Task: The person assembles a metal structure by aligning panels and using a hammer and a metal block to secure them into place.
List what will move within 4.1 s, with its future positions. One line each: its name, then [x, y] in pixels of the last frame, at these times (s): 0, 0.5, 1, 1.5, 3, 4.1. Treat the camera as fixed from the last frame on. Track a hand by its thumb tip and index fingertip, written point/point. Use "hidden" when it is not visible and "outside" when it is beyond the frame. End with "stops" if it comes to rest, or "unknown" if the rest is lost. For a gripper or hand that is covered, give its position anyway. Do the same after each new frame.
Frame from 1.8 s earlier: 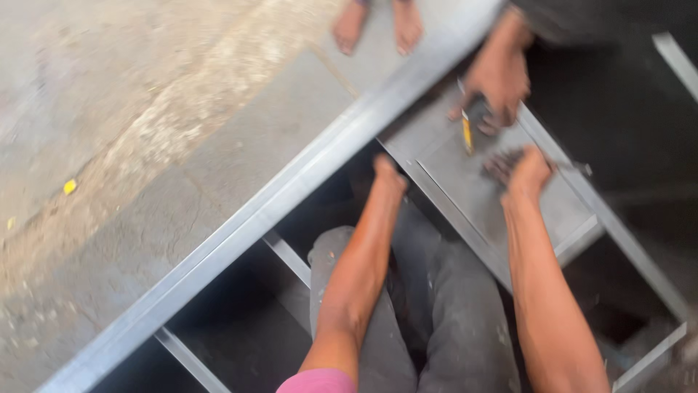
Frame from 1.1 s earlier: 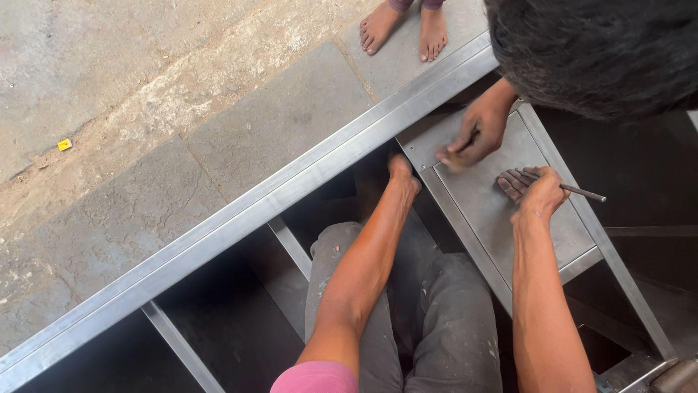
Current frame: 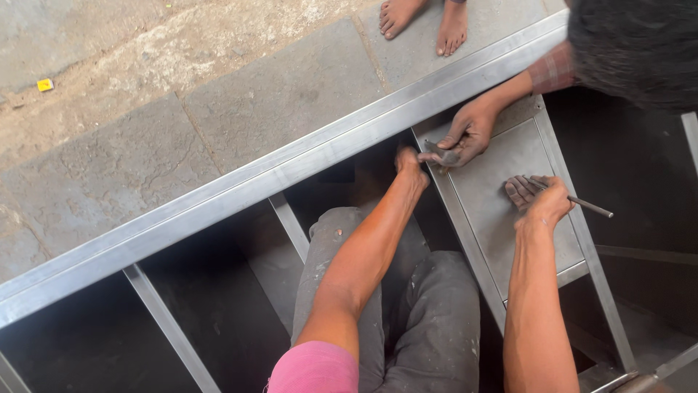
left hand: [405, 145]/[418, 142] [410, 139]/[423, 138] [411, 135]/[424, 136] [410, 133]/[423, 135] [409, 128]/[421, 136] [398, 124]/[414, 129]
right hand: [546, 178]/[538, 181] [545, 182]/[534, 181] [543, 176]/[531, 175] [546, 168]/[535, 167] [542, 176]/[530, 175] [541, 179]/[530, 179]

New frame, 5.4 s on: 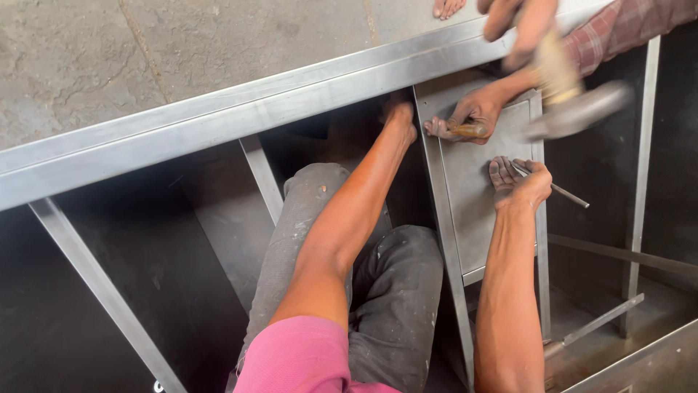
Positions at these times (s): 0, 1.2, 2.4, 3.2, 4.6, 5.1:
yellow-handled screwdriver: [458, 130] [458, 130] [458, 130] [458, 130] [467, 194] [468, 192]
thin steel rod: [551, 184] [553, 183] [542, 179] [510, 180] stops
left hand: [394, 82]/[407, 95] [398, 83]/[412, 98] [384, 85]/[396, 99] [380, 94]/[391, 105] [373, 119]/[384, 126] [378, 106]/[392, 111]
right hand: [531, 163]/[518, 160] [533, 161]/[521, 160] [524, 159]/[509, 159] [446, 157]/[468, 124] [453, 175]/[461, 162] [457, 170]/[469, 154]

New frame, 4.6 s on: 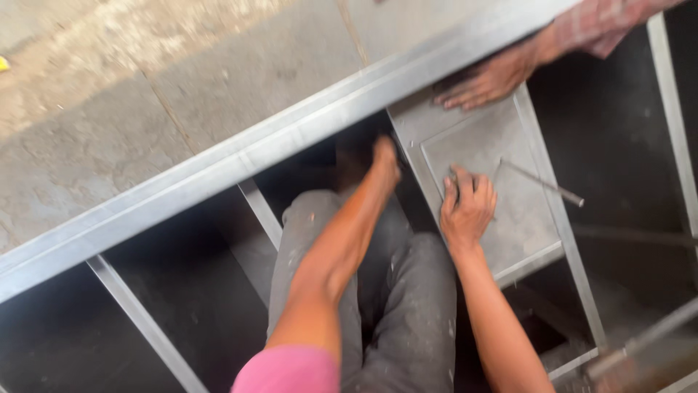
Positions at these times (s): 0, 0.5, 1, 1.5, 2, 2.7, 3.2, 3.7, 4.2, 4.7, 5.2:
grey metal block: hidden hidden [372, 177] [360, 220] [350, 226] [347, 190] [348, 193] [343, 196] [319, 205] [310, 214] hidden
yellow-handled screwdriver: [471, 194] [472, 192] [457, 182] stops
left hand: [387, 129]/[401, 133] [387, 118]/[402, 120] [357, 149]/[374, 150] [358, 202]/[377, 189] [346, 209]/[363, 206] [344, 164]/[364, 168] [345, 165]/[365, 175] [338, 169]/[356, 178] [309, 179]/[338, 185] [301, 182]/[317, 183] [352, 144]/[364, 148]
right hand: [447, 179]/[454, 166] [448, 174]/[457, 158] [379, 219]/[376, 213] [341, 147]/[342, 134] [338, 144]/[344, 134] [381, 139]/[378, 132] [392, 126]/[381, 119] [394, 134]/[382, 125] [385, 149]/[373, 139] [371, 174]/[369, 165] [382, 172]/[382, 166]

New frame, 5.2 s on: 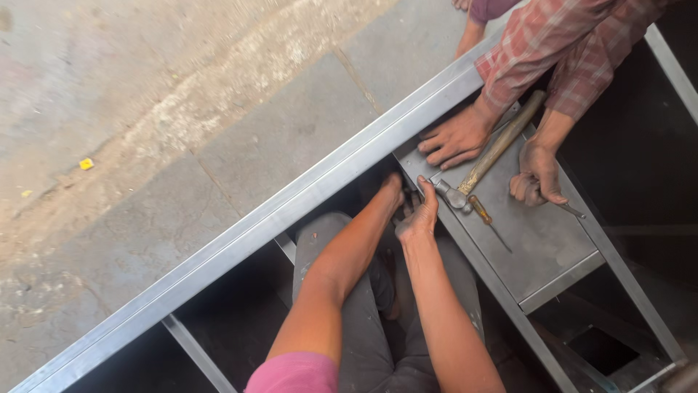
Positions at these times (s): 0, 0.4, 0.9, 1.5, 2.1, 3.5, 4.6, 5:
ball-peen hammer with wooden handle: [493, 155] [493, 155] [493, 155] [452, 193] [449, 224] [437, 214] [631, 317] [563, 237]
left hand: [389, 166]/[400, 168] [396, 164]/[407, 165] [399, 166]/[412, 166] [399, 164]/[412, 162] [400, 163]/[414, 158] [401, 160]/[415, 159] [400, 161]/[413, 159] [395, 160]/[408, 157]
right hand: [422, 182]/[421, 179] [415, 171]/[408, 169] [443, 205]/[444, 184] [433, 206]/[429, 178] [428, 254]/[453, 226] [427, 237]/[444, 206] [468, 250]/[489, 244] [499, 246]/[513, 257]

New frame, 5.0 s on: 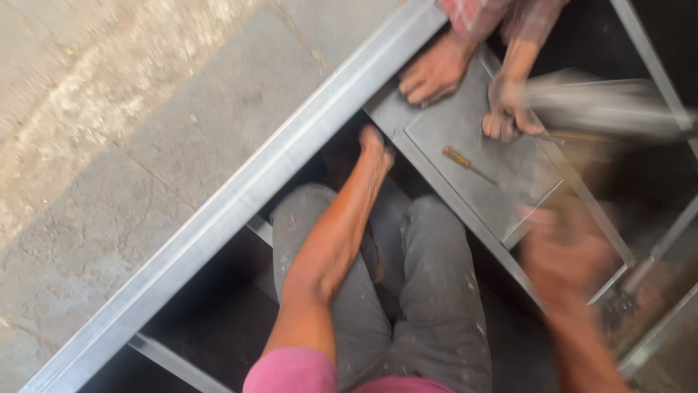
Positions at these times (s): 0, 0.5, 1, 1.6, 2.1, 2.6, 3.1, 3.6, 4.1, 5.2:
ball-peen hammer with wooden handle: [583, 169] [497, 136] [457, 156] [453, 154] [415, 149] [414, 157] [429, 162] [421, 161] [495, 164] [483, 138]
thin steel rod: [537, 132] [537, 132] [537, 132] [537, 132] [537, 132] [537, 132] [537, 132] [537, 132] [537, 132] [531, 92]
left hand: [374, 115]/[387, 108] [375, 115]/[387, 109] [372, 113]/[384, 109] [371, 115]/[383, 110] [374, 110]/[385, 106] [376, 110]/[387, 108] [366, 118]/[381, 116] [361, 119]/[377, 122] [363, 117]/[379, 119] [357, 116]/[371, 116]
right hand: [522, 196]/[536, 203] [457, 197]/[473, 195] [450, 188]/[466, 185] [446, 171]/[460, 162] [414, 178]/[432, 176] [422, 174]/[439, 172] [436, 178]/[453, 180] [429, 178]/[447, 175] [514, 190]/[524, 160] [521, 81]/[504, 91]

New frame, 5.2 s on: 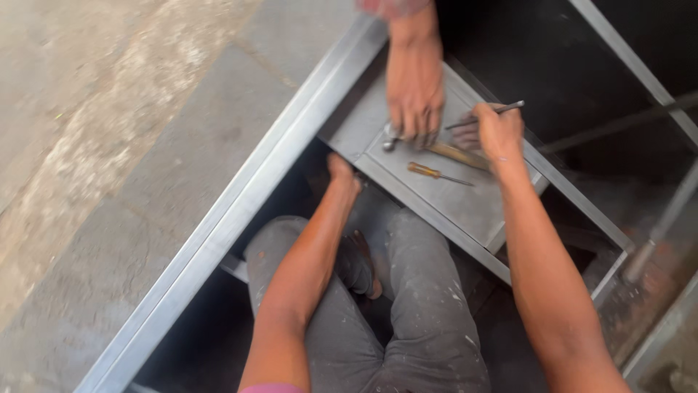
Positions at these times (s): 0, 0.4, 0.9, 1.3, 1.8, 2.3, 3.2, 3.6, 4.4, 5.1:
thin steel rod: [485, 116] [501, 117] [511, 119] [516, 122] [518, 111] [502, 112] [501, 126] stops
left hand: [337, 145]/[352, 144] [338, 141]/[355, 135] [342, 144]/[358, 140] [344, 144]/[359, 138] [346, 145]/[360, 140] [346, 139]/[361, 137] [342, 137]/[357, 130] [341, 141]/[355, 132] stops
right hand: [476, 105]/[464, 115] [490, 111]/[479, 122] [500, 105]/[481, 122] [494, 105]/[473, 123] [493, 103]/[476, 114] [484, 99]/[469, 109] [484, 114]/[463, 116] [481, 110]/[461, 115] [479, 114]/[459, 115] [481, 118]/[462, 118]

